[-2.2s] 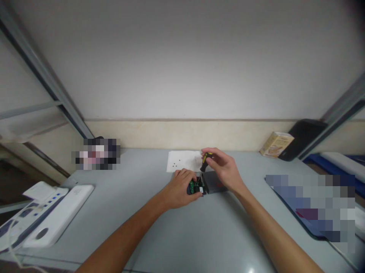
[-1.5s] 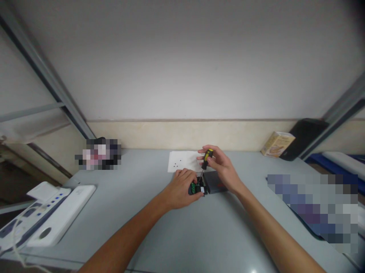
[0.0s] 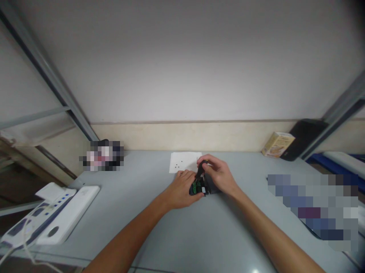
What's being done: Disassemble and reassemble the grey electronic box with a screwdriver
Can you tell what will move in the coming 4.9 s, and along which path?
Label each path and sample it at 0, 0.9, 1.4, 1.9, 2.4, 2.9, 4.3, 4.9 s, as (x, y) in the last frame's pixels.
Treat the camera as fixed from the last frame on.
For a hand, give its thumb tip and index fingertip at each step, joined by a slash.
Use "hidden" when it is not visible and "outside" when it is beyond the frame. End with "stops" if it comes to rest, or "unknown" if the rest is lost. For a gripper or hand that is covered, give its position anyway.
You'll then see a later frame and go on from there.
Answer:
black and yellow screwdriver: (200, 171) (207, 166) (205, 168) (208, 167) stops
right hand: (203, 163)/(199, 163) (209, 160)/(205, 159) (207, 162)/(202, 161) (209, 161)/(205, 160) (210, 160)/(206, 158) (210, 159)/(206, 158) (207, 159)/(203, 157) (213, 159)/(204, 154)

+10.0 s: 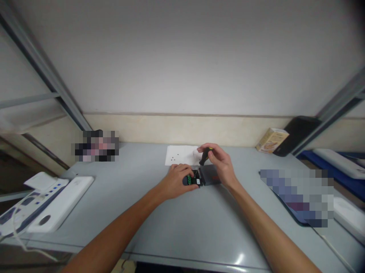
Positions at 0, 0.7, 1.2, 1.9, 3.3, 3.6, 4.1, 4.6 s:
left hand: (198, 188)/(193, 179) (198, 188)/(193, 179) (198, 190)/(199, 171) (198, 188)/(194, 179) (198, 189)/(194, 181) (197, 188)/(194, 179) (198, 189)/(194, 179) (198, 188)/(195, 175)
right hand: (208, 151)/(202, 148) (206, 152)/(202, 150) (209, 150)/(203, 146) (205, 153)/(201, 149) (214, 146)/(206, 145) (217, 144)/(209, 151) (213, 146)/(208, 153) (212, 146)/(208, 153)

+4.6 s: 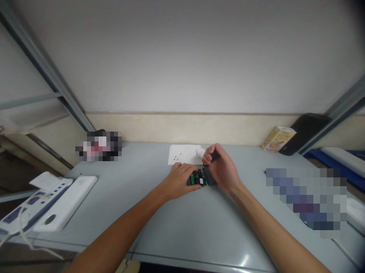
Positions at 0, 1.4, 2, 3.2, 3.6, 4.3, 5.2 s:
black and yellow screwdriver: (213, 158) (218, 154) (212, 153) (198, 158) (198, 160) (196, 160) (195, 161)
left hand: (201, 188)/(199, 175) (191, 156)/(189, 157) (185, 155)/(185, 157) (181, 168)/(184, 173) stops
right hand: (216, 146)/(213, 153) (224, 143)/(223, 141) (218, 145)/(216, 138) (199, 158)/(199, 148) (198, 158)/(198, 149) (196, 159)/(195, 150) (195, 160)/(194, 149)

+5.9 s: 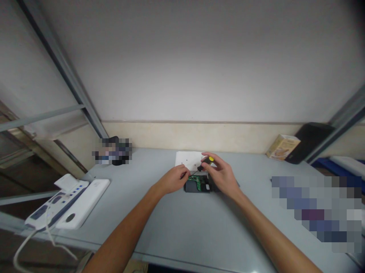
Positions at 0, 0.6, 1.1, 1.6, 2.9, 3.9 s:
black and yellow screwdriver: (202, 165) (203, 166) (203, 166) (203, 166) (199, 163) (197, 160)
right hand: (203, 164)/(202, 155) (203, 164)/(202, 155) (203, 164)/(202, 155) (203, 164)/(202, 155) (201, 159)/(198, 147) (198, 152)/(196, 154)

